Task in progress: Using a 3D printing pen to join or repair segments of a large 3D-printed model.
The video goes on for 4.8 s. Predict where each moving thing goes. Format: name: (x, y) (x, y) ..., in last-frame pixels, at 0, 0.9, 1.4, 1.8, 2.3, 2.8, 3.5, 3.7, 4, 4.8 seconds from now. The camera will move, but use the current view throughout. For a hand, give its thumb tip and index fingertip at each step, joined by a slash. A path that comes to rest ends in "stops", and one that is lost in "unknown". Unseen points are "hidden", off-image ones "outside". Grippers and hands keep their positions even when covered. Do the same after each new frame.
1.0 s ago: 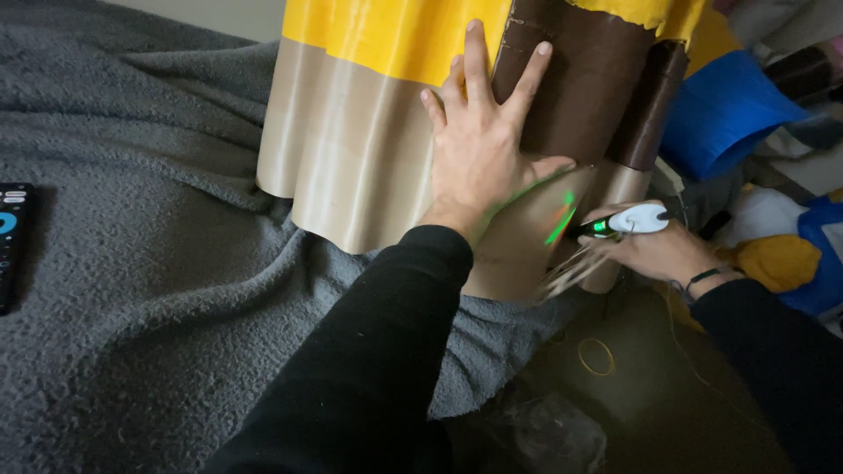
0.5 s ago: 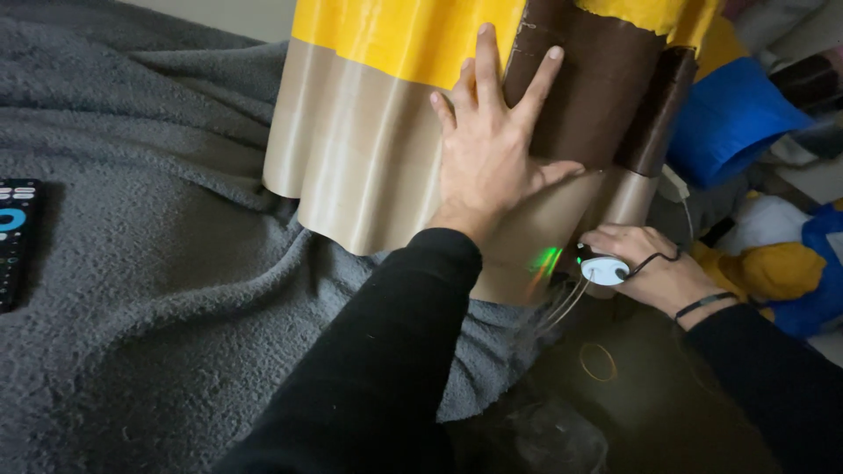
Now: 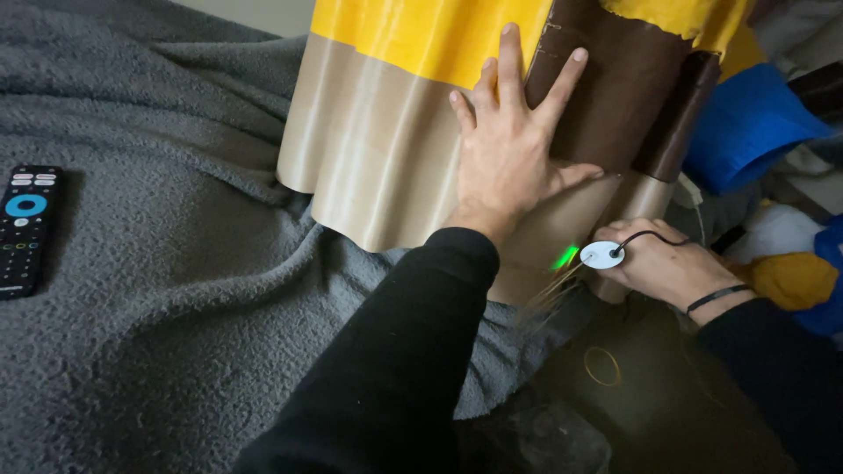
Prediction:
white and black 3D printing pen: (601, 254) (629, 226) (638, 221) (614, 221) (614, 222) (621, 217) (629, 211) (629, 210) (628, 206) (620, 214)
right hand: (596, 264)/(598, 249) (605, 252)/(609, 238) (607, 247)/(611, 227) (602, 249)/(605, 234) (602, 253)/(606, 237) (605, 251)/(617, 237) (609, 249)/(622, 236) (608, 250)/(626, 241) (602, 244)/(613, 228) (606, 249)/(615, 232)

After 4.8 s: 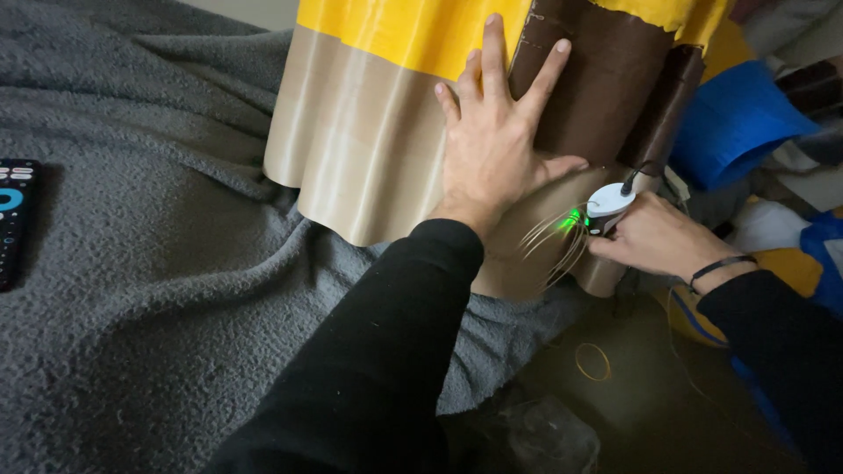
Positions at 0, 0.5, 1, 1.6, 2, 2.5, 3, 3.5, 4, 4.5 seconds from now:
white and black 3D printing pen: (606, 209) (612, 209) (608, 212) (610, 208) (611, 207) (600, 213) (606, 210) (615, 212) (637, 222) (668, 232)
right hand: (593, 244)/(602, 227) (597, 245)/(606, 228) (592, 244)/(598, 225) (595, 245)/(605, 233) (594, 245)/(605, 230) (587, 244)/(598, 231) (592, 244)/(600, 230) (599, 251)/(611, 237) (610, 258)/(619, 240) (629, 267)/(634, 249)

